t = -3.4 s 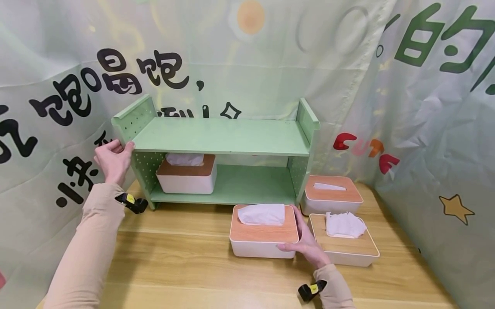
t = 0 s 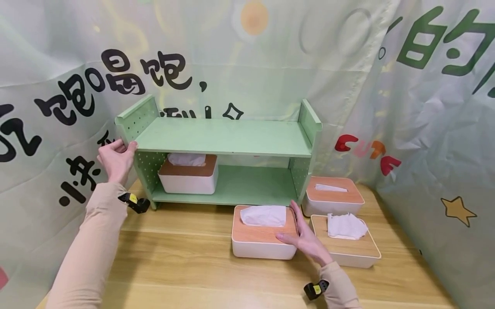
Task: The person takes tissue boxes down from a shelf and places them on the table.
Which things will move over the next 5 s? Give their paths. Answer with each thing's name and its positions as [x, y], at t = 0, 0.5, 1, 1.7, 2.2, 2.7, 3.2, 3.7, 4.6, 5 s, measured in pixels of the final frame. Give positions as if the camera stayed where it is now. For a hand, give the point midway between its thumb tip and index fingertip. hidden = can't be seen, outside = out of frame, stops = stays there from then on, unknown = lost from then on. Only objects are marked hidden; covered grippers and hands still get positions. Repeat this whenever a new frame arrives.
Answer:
right hand: [289, 218] [279, 217] [267, 208] [249, 191] [237, 179] [230, 170] [225, 167] [220, 166] [217, 168] [214, 168]

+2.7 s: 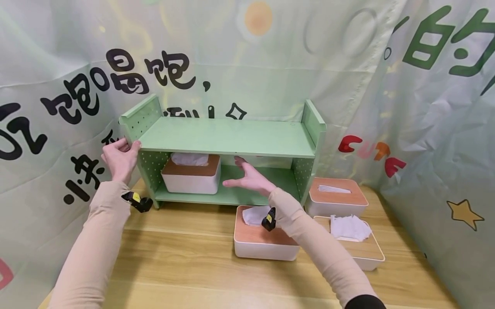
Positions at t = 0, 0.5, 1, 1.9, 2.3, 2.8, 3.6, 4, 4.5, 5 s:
right hand: [232, 170] [227, 166] [223, 166] [220, 168] stops

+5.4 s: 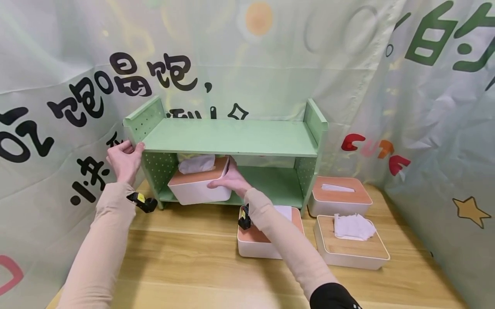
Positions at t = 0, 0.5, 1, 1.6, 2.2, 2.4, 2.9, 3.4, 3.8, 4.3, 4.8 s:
white tissue box with wooden lid: [200, 181] [199, 183] [195, 185] [196, 192] [192, 204] [190, 209] [191, 217] [192, 223] stops
right hand: [223, 169] [222, 171] [222, 175] [223, 183] [217, 195] [214, 201] [214, 208] [215, 215] [215, 220] [220, 225] [222, 217]

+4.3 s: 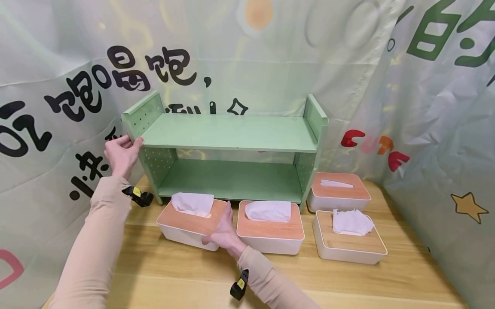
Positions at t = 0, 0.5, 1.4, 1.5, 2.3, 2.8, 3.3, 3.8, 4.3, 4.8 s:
right hand: [219, 221] [221, 213] [221, 211] [221, 211] [221, 211] [221, 212] [221, 211] [222, 209] [223, 202] [226, 196]

